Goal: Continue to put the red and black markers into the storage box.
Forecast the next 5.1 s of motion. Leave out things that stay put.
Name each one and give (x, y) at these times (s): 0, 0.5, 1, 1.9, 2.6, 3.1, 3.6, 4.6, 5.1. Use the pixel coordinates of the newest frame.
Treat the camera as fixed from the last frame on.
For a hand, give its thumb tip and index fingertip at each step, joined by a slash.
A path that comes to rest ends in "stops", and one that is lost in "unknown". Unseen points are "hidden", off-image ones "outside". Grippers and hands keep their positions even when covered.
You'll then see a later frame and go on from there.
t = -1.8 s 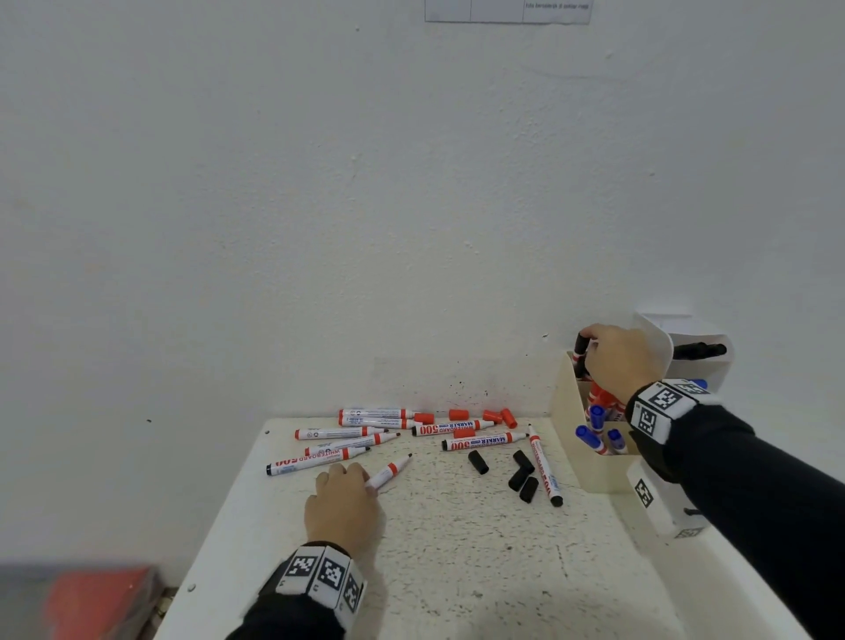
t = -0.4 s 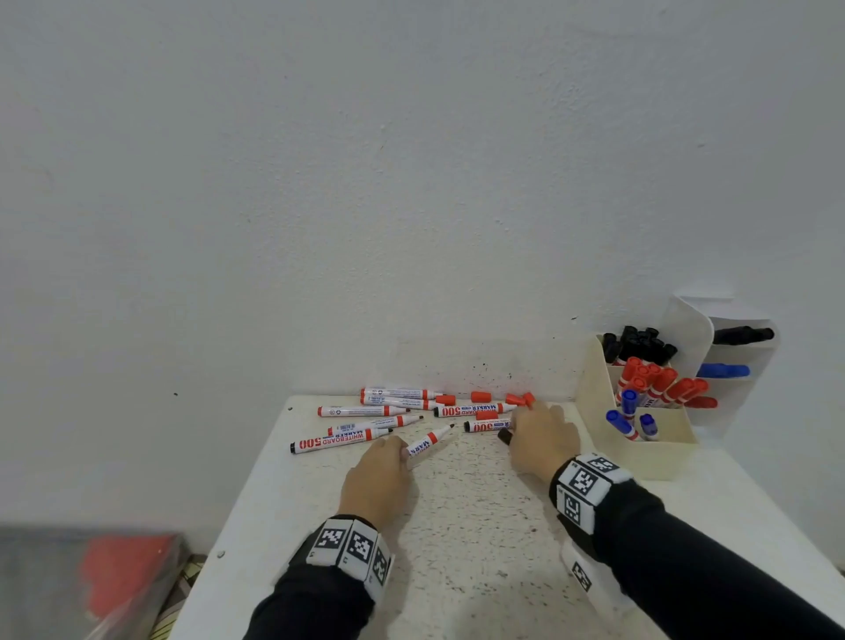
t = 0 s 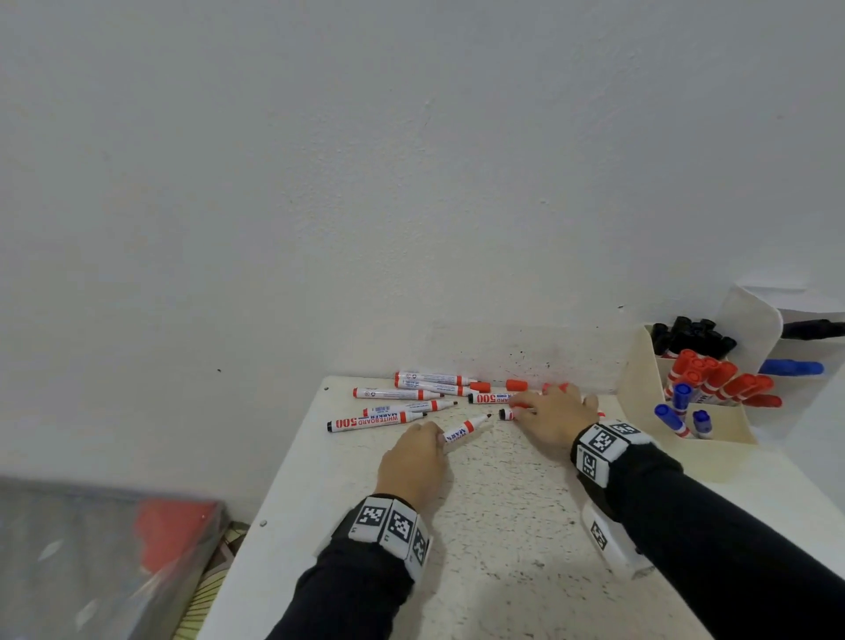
red marker with white barrel: (462, 430) (466, 430) (464, 431) (474, 434) (474, 439) (476, 442) (467, 423) (610, 356) (692, 360)
red marker cap: (519, 403) (515, 402) (514, 408) (512, 422) (505, 429) (496, 431) (502, 405) (645, 316) (698, 332)
black marker with white barrel: (376, 421) (376, 421) (376, 421) (376, 421) (376, 421) (376, 421) (376, 421) (403, 450) (456, 429)
left hand: (442, 428)/(444, 440) (444, 427)/(446, 437) (445, 427)/(445, 438) (461, 432)/(458, 430) (474, 445)/(468, 444) (476, 438)/(465, 466) (397, 435)/(377, 409) (406, 443)/(410, 428) (452, 428)/(454, 409)
right hand: (515, 405)/(508, 399) (518, 396)/(520, 393) (511, 398)/(507, 393) (511, 421)/(497, 415) (500, 400)/(509, 441) (493, 405)/(492, 432) (509, 393)/(503, 391) (649, 306)/(639, 292) (702, 325)/(697, 309)

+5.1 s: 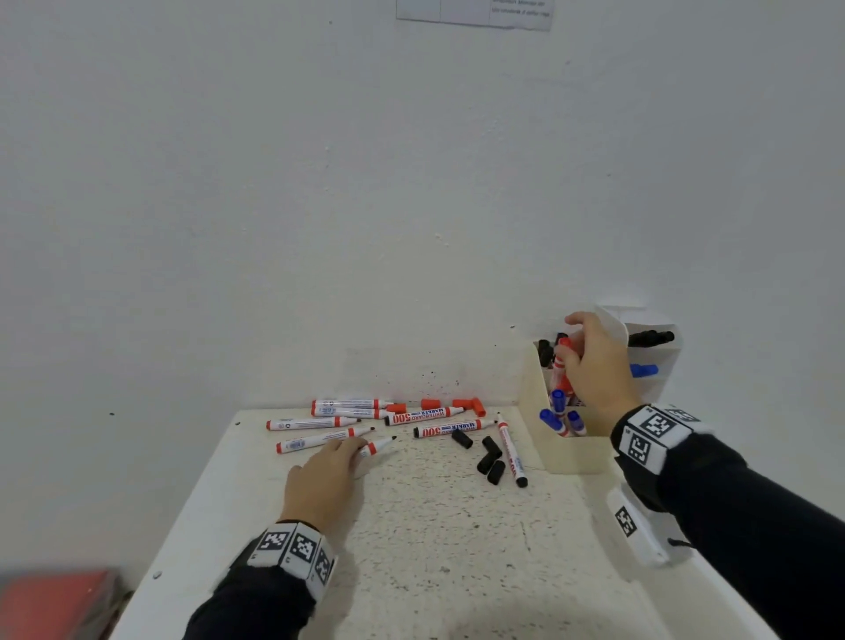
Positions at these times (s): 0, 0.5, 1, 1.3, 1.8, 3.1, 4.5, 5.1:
black marker with white barrel: (370, 450) (369, 452) (366, 454) (367, 455) (365, 458) (392, 461) (369, 447) (378, 454)
red marker cap: (396, 408) (396, 408) (396, 408) (398, 406) (401, 404) (413, 448) hidden (484, 435)
black marker cap: (462, 439) (462, 439) hidden hidden hidden hidden (441, 420) (414, 425)
left hand: (364, 450)/(367, 431) (359, 455)/(366, 433) (355, 469)/(369, 439) (353, 471)/(368, 447) (353, 468)/(366, 448) (384, 456)/(392, 465) (368, 442)/(373, 440) (372, 452)/(377, 448)
right hand: (567, 339)/(563, 325) (539, 340)/(541, 342) (401, 406)/(390, 393) (389, 419)/(380, 408) (392, 406)/(396, 402) (413, 426)/(416, 452) (433, 421)/(430, 408) (417, 427)/(414, 413)

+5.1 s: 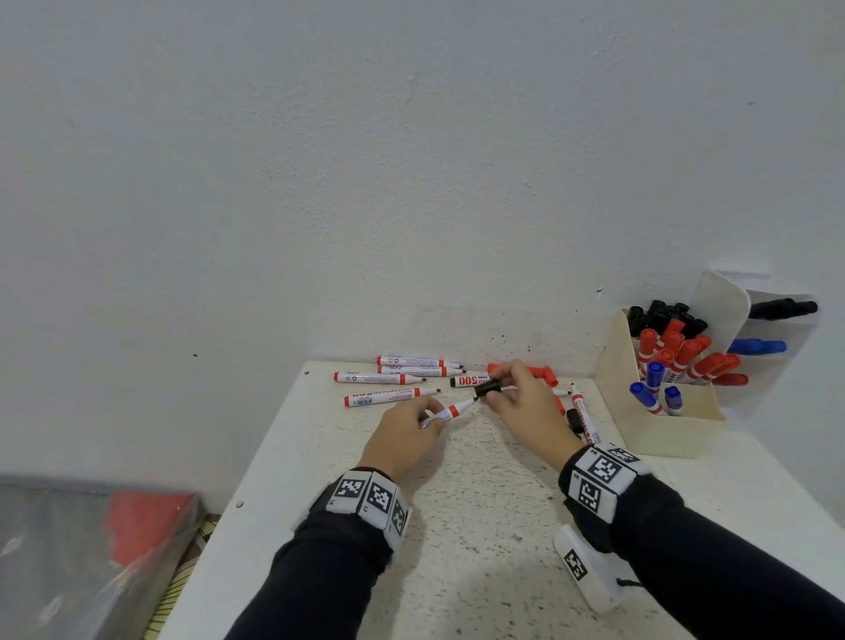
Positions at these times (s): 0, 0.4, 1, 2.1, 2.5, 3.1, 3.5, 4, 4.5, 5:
black marker with white barrel: (449, 413) (448, 409) (463, 423) (456, 421) (507, 395) (683, 290) (663, 290) hidden hidden hidden
black marker cap: (487, 388) (492, 387) (490, 412) (493, 394) (544, 358) (731, 258) (691, 258) hidden hidden hidden
red marker with white barrel: (391, 396) (391, 396) (391, 396) (391, 396) (411, 405) (436, 396) (456, 395) stops
left hand: (442, 411)/(446, 408) (440, 407)/(445, 404) (465, 424)/(463, 425) (406, 398)/(391, 375) (393, 405)/(391, 387) (431, 422)/(422, 410) (449, 398)/(443, 398) stops
right hand: (490, 390)/(487, 375) (494, 389)/(488, 374) (485, 387)/(501, 429) (490, 386)/(483, 393) (528, 359)/(527, 351) (720, 258)/(712, 250) (680, 259)/(685, 246) (639, 302)/(642, 290) (646, 304)/(650, 323) (609, 288)/(602, 291)

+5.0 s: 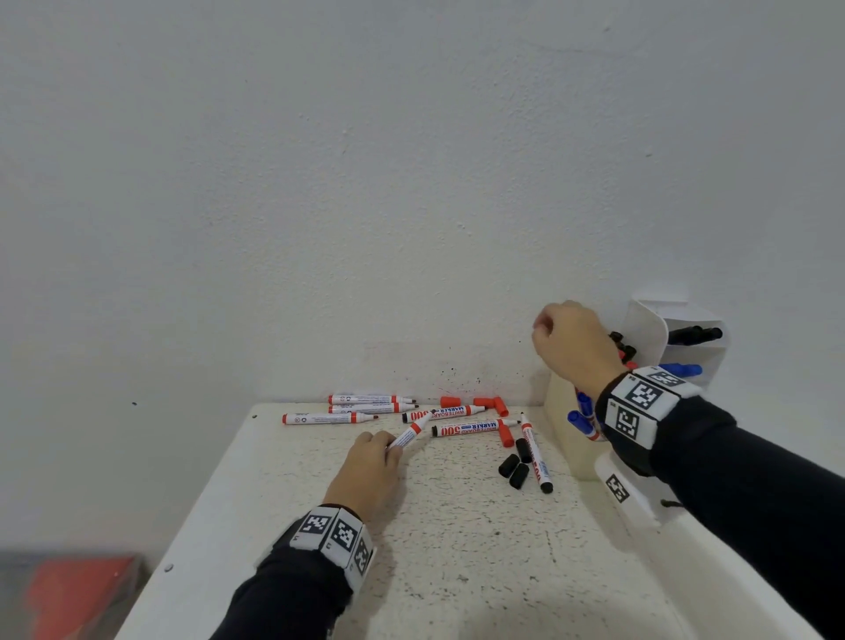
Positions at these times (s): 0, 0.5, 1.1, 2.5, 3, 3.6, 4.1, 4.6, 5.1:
red marker with white barrel: (408, 434) (408, 437) (413, 443) (425, 445) (428, 441) (425, 447) (431, 452) (429, 454) (421, 453)
red marker cap: (500, 406) (500, 406) (497, 407) (459, 429) (465, 426) (451, 436) (452, 445) (445, 445) (444, 438)
left hand: (396, 436)/(399, 436) (396, 441)/(400, 434) (401, 445)/(404, 437) (405, 442)/(415, 438) (405, 438)/(415, 437) (406, 444)/(413, 442) (425, 451)/(420, 466) (423, 448)/(416, 483) (436, 451)/(423, 474)
right hand: (541, 321)/(536, 324) (500, 462)/(496, 452) (486, 409)/(484, 399) (463, 429)/(454, 424) (470, 425)/(455, 420) (459, 426)/(444, 428) (450, 415)/(457, 457) (442, 440)/(429, 448) (448, 413)/(447, 442)

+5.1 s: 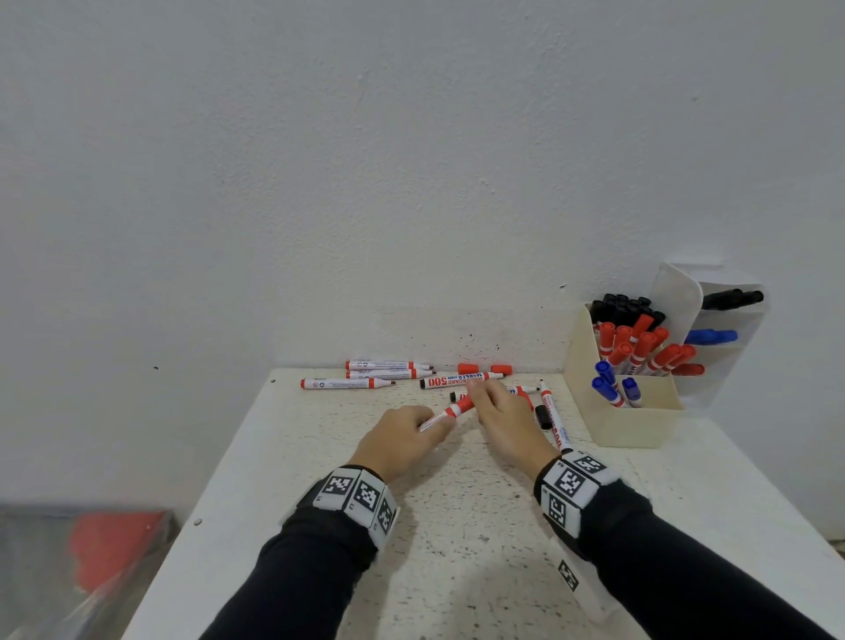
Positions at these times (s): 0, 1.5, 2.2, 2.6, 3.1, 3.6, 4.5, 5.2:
red marker with white barrel: (442, 417) (495, 390) (647, 318) (615, 347) hidden hidden hidden hidden
red marker cap: (465, 402) (527, 343) (662, 295) hidden hidden hidden hidden hidden
black marker with white barrel: (510, 391) (510, 391) (506, 396) (485, 395) (446, 396) (448, 423) (447, 433) (456, 438)
black marker cap: (526, 431) (526, 431) (526, 431) (526, 431) (526, 431) (511, 405) (480, 424) (475, 429)
left hand: (457, 416)/(444, 438) (462, 388)/(468, 391) (483, 396)/(477, 385) (465, 408)/(453, 409) (434, 397)/(424, 405) (426, 420)/(423, 422) (445, 441)/(428, 429) (451, 433)/(437, 461)
right hand: (469, 378)/(468, 407) (511, 339)/(508, 349) (656, 291)/(656, 279) (626, 310)/(619, 315) (518, 389)/(522, 391) (507, 408)/(499, 398) (478, 395)/(482, 431) (473, 401)/(483, 435)

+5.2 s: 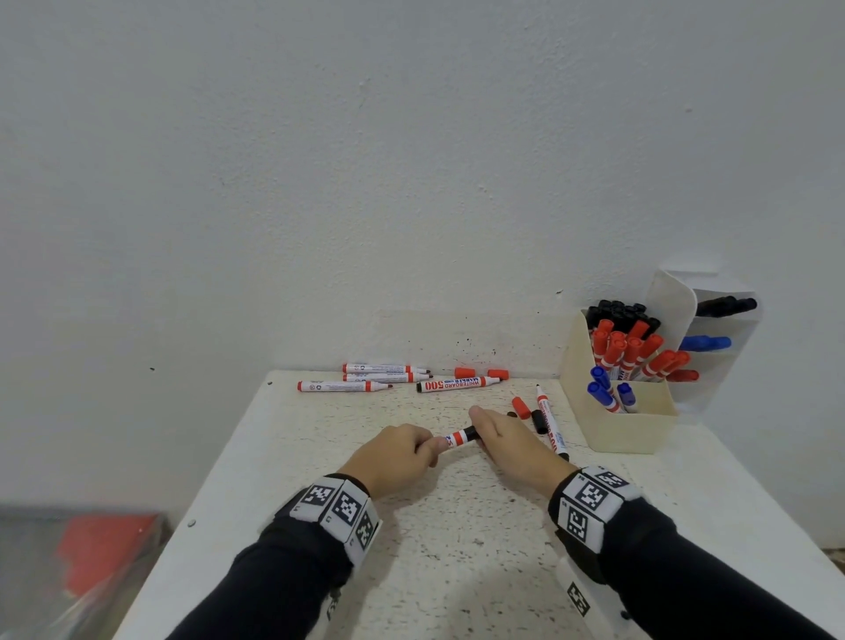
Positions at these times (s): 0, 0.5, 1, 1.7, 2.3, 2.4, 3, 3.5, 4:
black marker with white barrel: (452, 441) (456, 437) (572, 299) (604, 309) hidden hidden hidden hidden hidden
black marker cap: (471, 433) (472, 430) (619, 264) (619, 284) hidden hidden hidden hidden hidden
black marker with white barrel: (457, 384) (457, 384) (463, 383) (469, 398) (449, 382) (448, 379) (424, 403) (437, 420) (439, 421)
black marker cap: (510, 423) (510, 423) (510, 423) (510, 423) (510, 423) (510, 423) (504, 421) (499, 420) (481, 398)
left hand: (447, 436)/(433, 464) (451, 432)/(437, 461) (454, 390)/(443, 367) (452, 395)/(449, 384) (431, 380)/(423, 383) (430, 377)/(422, 384) (405, 401)/(405, 406) (416, 417)/(415, 420) (418, 419)/(419, 424)
right hand: (469, 404)/(479, 439) (465, 407)/(473, 438) (611, 260)/(603, 251) (617, 274)/(617, 263) (601, 307)/(597, 316) (595, 305)/(593, 310) (506, 417)/(491, 405) (497, 421)/(493, 404) (481, 400)/(479, 391)

